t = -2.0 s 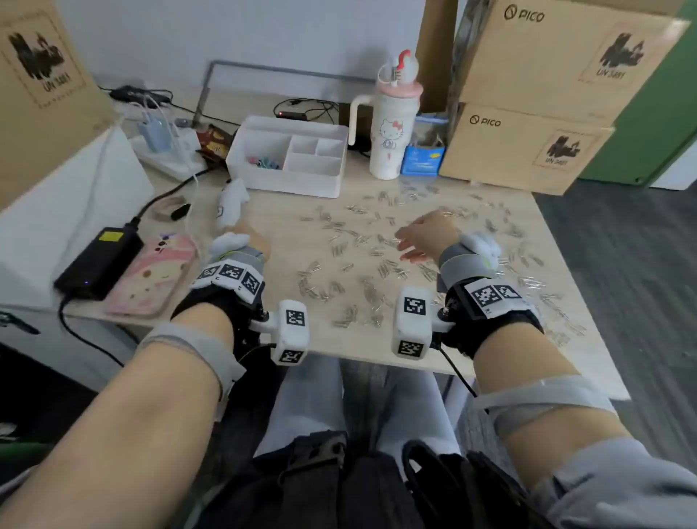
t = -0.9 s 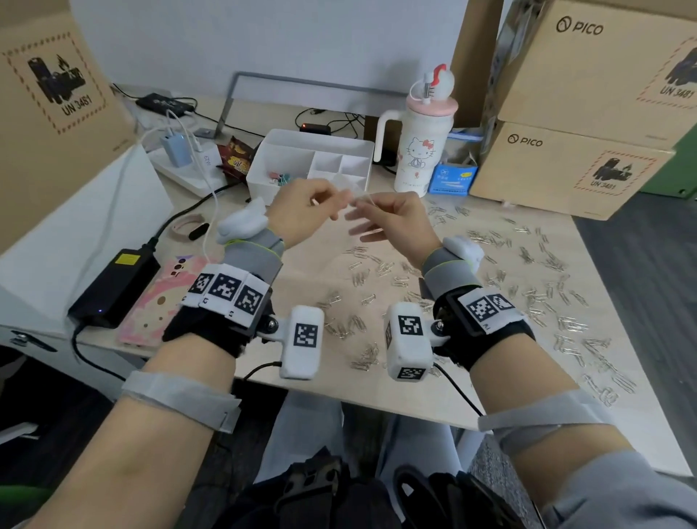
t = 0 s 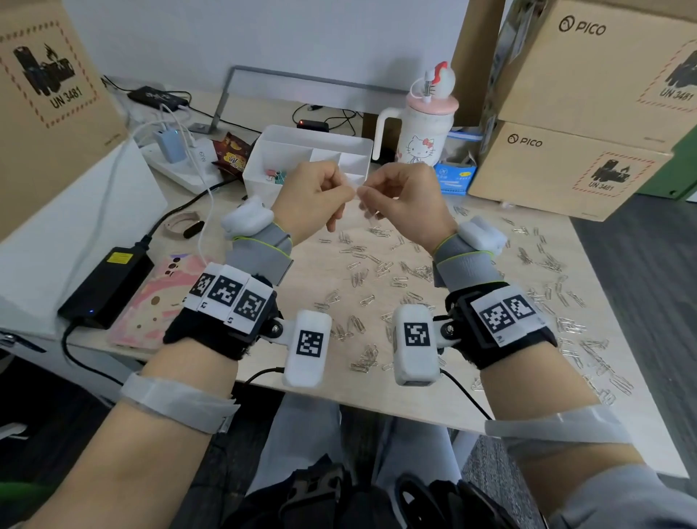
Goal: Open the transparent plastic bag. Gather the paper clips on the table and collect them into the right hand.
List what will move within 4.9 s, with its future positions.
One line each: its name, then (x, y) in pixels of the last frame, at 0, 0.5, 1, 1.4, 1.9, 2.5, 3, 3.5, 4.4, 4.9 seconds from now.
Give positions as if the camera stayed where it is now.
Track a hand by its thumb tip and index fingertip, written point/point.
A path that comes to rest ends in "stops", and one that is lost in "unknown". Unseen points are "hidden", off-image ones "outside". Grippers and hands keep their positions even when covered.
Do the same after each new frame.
transparent plastic bag: (354, 213) (350, 214) (340, 215) (329, 229) (259, 284) stops
bunch of silver paper clips: (359, 303) (359, 303) (359, 303) (359, 303) (359, 303) (355, 330) (371, 322) (377, 301) (379, 293) (379, 301)
left hand: (348, 193)/(345, 200) (341, 194)/(329, 206) (372, 239)/(352, 181) (319, 238)/(337, 201) (302, 296)/(305, 231) (341, 333)/(337, 307) (340, 328)/(335, 303) (364, 292)/(368, 287) (382, 286)/(370, 276) (380, 297)/(362, 274)
right hand: (361, 190)/(363, 198) (365, 205)/(371, 202) (348, 211)/(357, 211) (345, 225)/(351, 230) (372, 277)/(373, 274) (362, 366)/(366, 333) (393, 342)/(400, 318) (387, 315)/(390, 307) (385, 298)/(387, 290) (381, 316)/(386, 291)

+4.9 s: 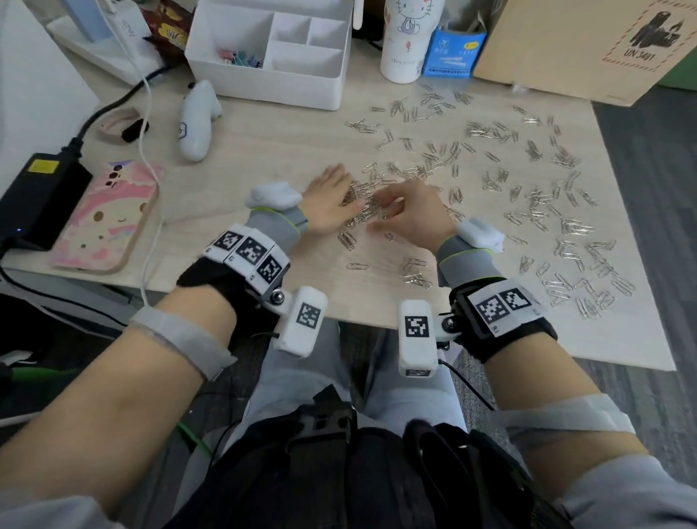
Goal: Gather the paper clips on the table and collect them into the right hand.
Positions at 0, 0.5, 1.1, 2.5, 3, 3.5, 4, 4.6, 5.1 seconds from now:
bunch of silver paper clips: (363, 207) (357, 212) (364, 205) (429, 122) (451, 138) (449, 178) (442, 201) (417, 193) (419, 193)
left hand: (364, 204)/(344, 178) (361, 270)/(336, 192) (378, 244)/(365, 189) (389, 120)/(394, 112) (399, 162)/(394, 158) (397, 230)/(393, 197) (381, 206)/(381, 197) (423, 188)/(424, 179) (353, 245)/(361, 191)
right hand: (365, 224)/(371, 196) (377, 239)/(384, 205) (391, 211)/(383, 196) (418, 138)/(408, 134) (436, 140)/(434, 145) (437, 162)/(430, 163) (433, 182)/(419, 181) (408, 172)/(397, 157) (412, 177)/(398, 171)

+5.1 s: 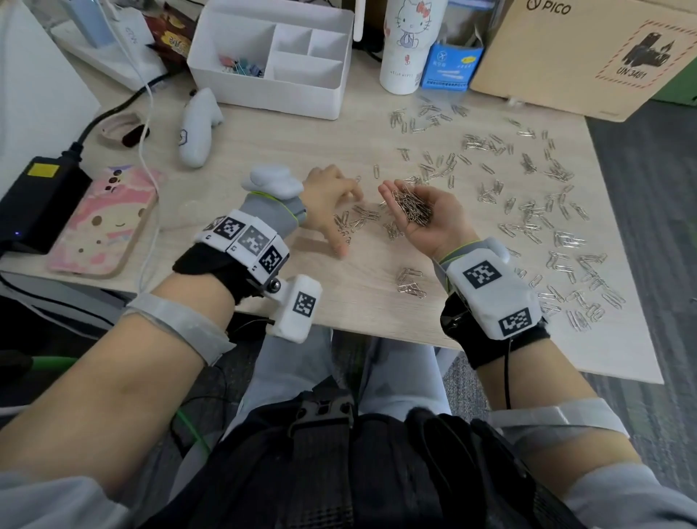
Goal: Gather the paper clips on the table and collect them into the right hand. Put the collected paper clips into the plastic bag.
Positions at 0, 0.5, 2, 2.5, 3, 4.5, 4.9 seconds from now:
transparent plastic bag: (202, 202) (202, 202) (273, 205) (280, 203) (273, 200) (251, 197) (251, 197)
bunch of silver paper clips: (413, 207) (421, 211) (328, 192) (316, 185) (268, 199) (252, 197) (252, 197)
bunch of silver paper clips: hidden hidden hidden hidden hidden (399, 223) (443, 242)
left hand: (348, 254)/(357, 201) (361, 225)/(361, 220) (285, 174)/(281, 181) (295, 165)/(285, 177) (288, 161)/(281, 179) (354, 249)/(357, 240) (432, 291)/(419, 229)
right hand: (408, 188)/(394, 182) (416, 193)/(404, 186) (321, 176)/(300, 172) (315, 161)/(285, 180) (318, 136)/(287, 173) (460, 238)/(475, 220) (448, 264)/(450, 249)

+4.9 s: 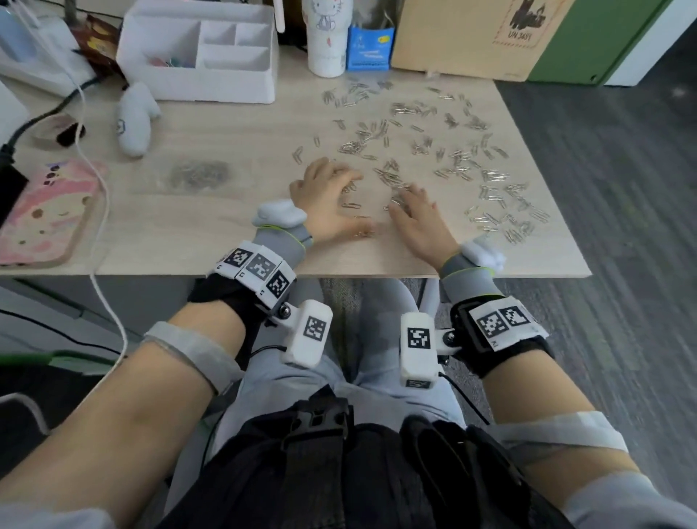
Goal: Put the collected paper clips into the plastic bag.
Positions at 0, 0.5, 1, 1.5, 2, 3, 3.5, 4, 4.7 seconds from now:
bunch of silver paper clips: (383, 185) (393, 199) (368, 182) (362, 180) (354, 179) (361, 181) (361, 181) (361, 181) (361, 167)
left hand: (380, 226)/(361, 179) (369, 228)/(356, 198) (360, 178)/(355, 167) (369, 193)/(356, 169) (343, 192)/(339, 164) (359, 111)/(355, 109) (360, 89)/(364, 79) (367, 101)/(362, 106) (374, 185)/(369, 147)
right hand: (392, 206)/(393, 197) (418, 245)/(430, 223) (378, 195)/(383, 188) (360, 198)/(372, 173) (371, 185)/(373, 172) (383, 147)/(382, 125) (393, 116)/(389, 114) (386, 120)/(382, 113) (399, 141)/(389, 135)

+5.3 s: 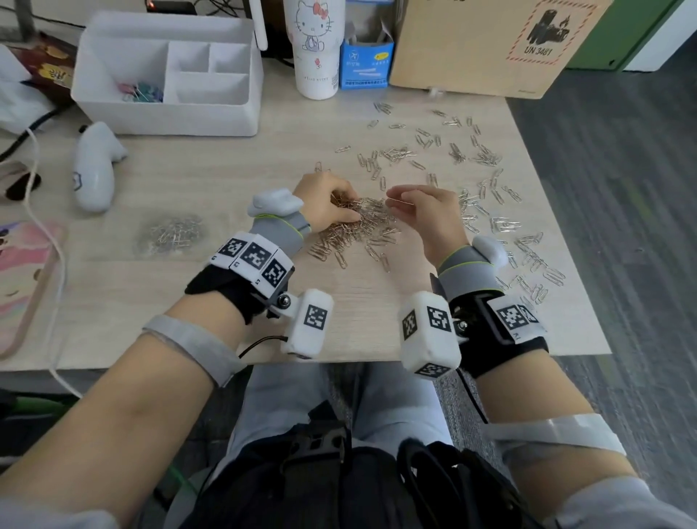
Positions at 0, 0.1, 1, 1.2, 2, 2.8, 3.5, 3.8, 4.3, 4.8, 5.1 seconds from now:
transparent plastic bag: (172, 233) (172, 233) (172, 233) (172, 233) (172, 233) (227, 231) (241, 226) (256, 221) (253, 220) (255, 218) (249, 205)
bunch of silver paper clips: (359, 221) (359, 220) (419, 200) (420, 203) (386, 210) (325, 200) (296, 206) (291, 198) (281, 198) (248, 225) (243, 218)
left hand: (361, 218)/(355, 199) (362, 211)/(354, 192) (380, 260)/(382, 202) (377, 236)/(377, 216) (394, 199)/(393, 189) (257, 203)/(225, 207) (259, 192)/(245, 200) (272, 183)/(264, 190) (266, 179)/(256, 186) (264, 177)/(255, 187) (252, 163)/(243, 175)
right hand: (406, 200)/(389, 195) (404, 196)/(390, 192) (420, 182)/(401, 176) (422, 186)/(402, 179) (384, 185)/(368, 179) (316, 188)/(300, 177) (282, 192)/(258, 194) (283, 175)/(256, 195) (281, 151)/(253, 192) (279, 148)/(252, 187) (307, 167)/(288, 176)

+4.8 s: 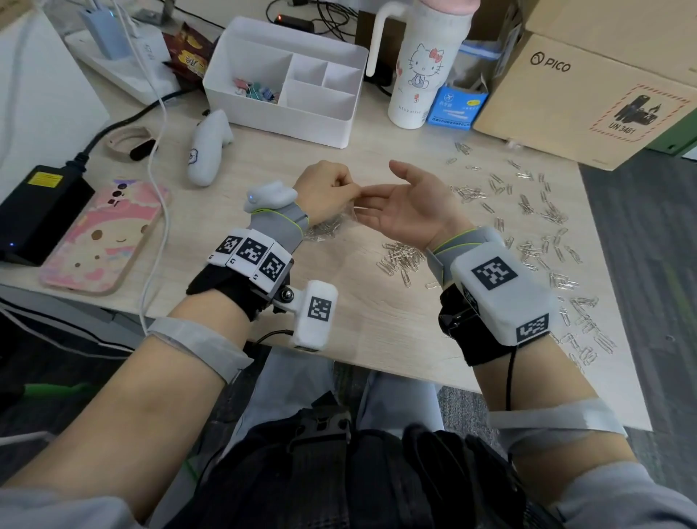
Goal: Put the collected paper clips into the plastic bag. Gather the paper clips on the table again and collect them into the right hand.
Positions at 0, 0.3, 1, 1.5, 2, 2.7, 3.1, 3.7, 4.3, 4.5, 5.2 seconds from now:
transparent plastic bag: (331, 221) (330, 210) (328, 169) (333, 210) (292, 214) stops
bunch of silver paper clips: (326, 227) (324, 219) (322, 202) (305, 209) (289, 216) stops
bunch of silver paper clips: (400, 260) (400, 260) (400, 260) (400, 260) (400, 260) (457, 262) (455, 268) (453, 269) (459, 268) (463, 271) (459, 266)
left hand: (357, 189)/(351, 196) (352, 175)/(346, 184) (326, 94)/(313, 116) (363, 171)/(352, 182) (426, 260)/(429, 231) (463, 309)/(442, 248) (454, 306)/(451, 249) (443, 296)/(443, 264) (449, 286)/(445, 270) (451, 289)/(448, 271) (440, 233)/(438, 208)
right hand: (382, 167)/(347, 195) (400, 188)/(382, 193) (340, 211)/(327, 192) (356, 236)/(346, 224) (494, 268)/(491, 253) (515, 308)/(518, 310) (526, 346)/(554, 317) (491, 320)/(499, 309) (469, 293)/(476, 278) (486, 282)/(502, 270) (552, 273)/(574, 264)

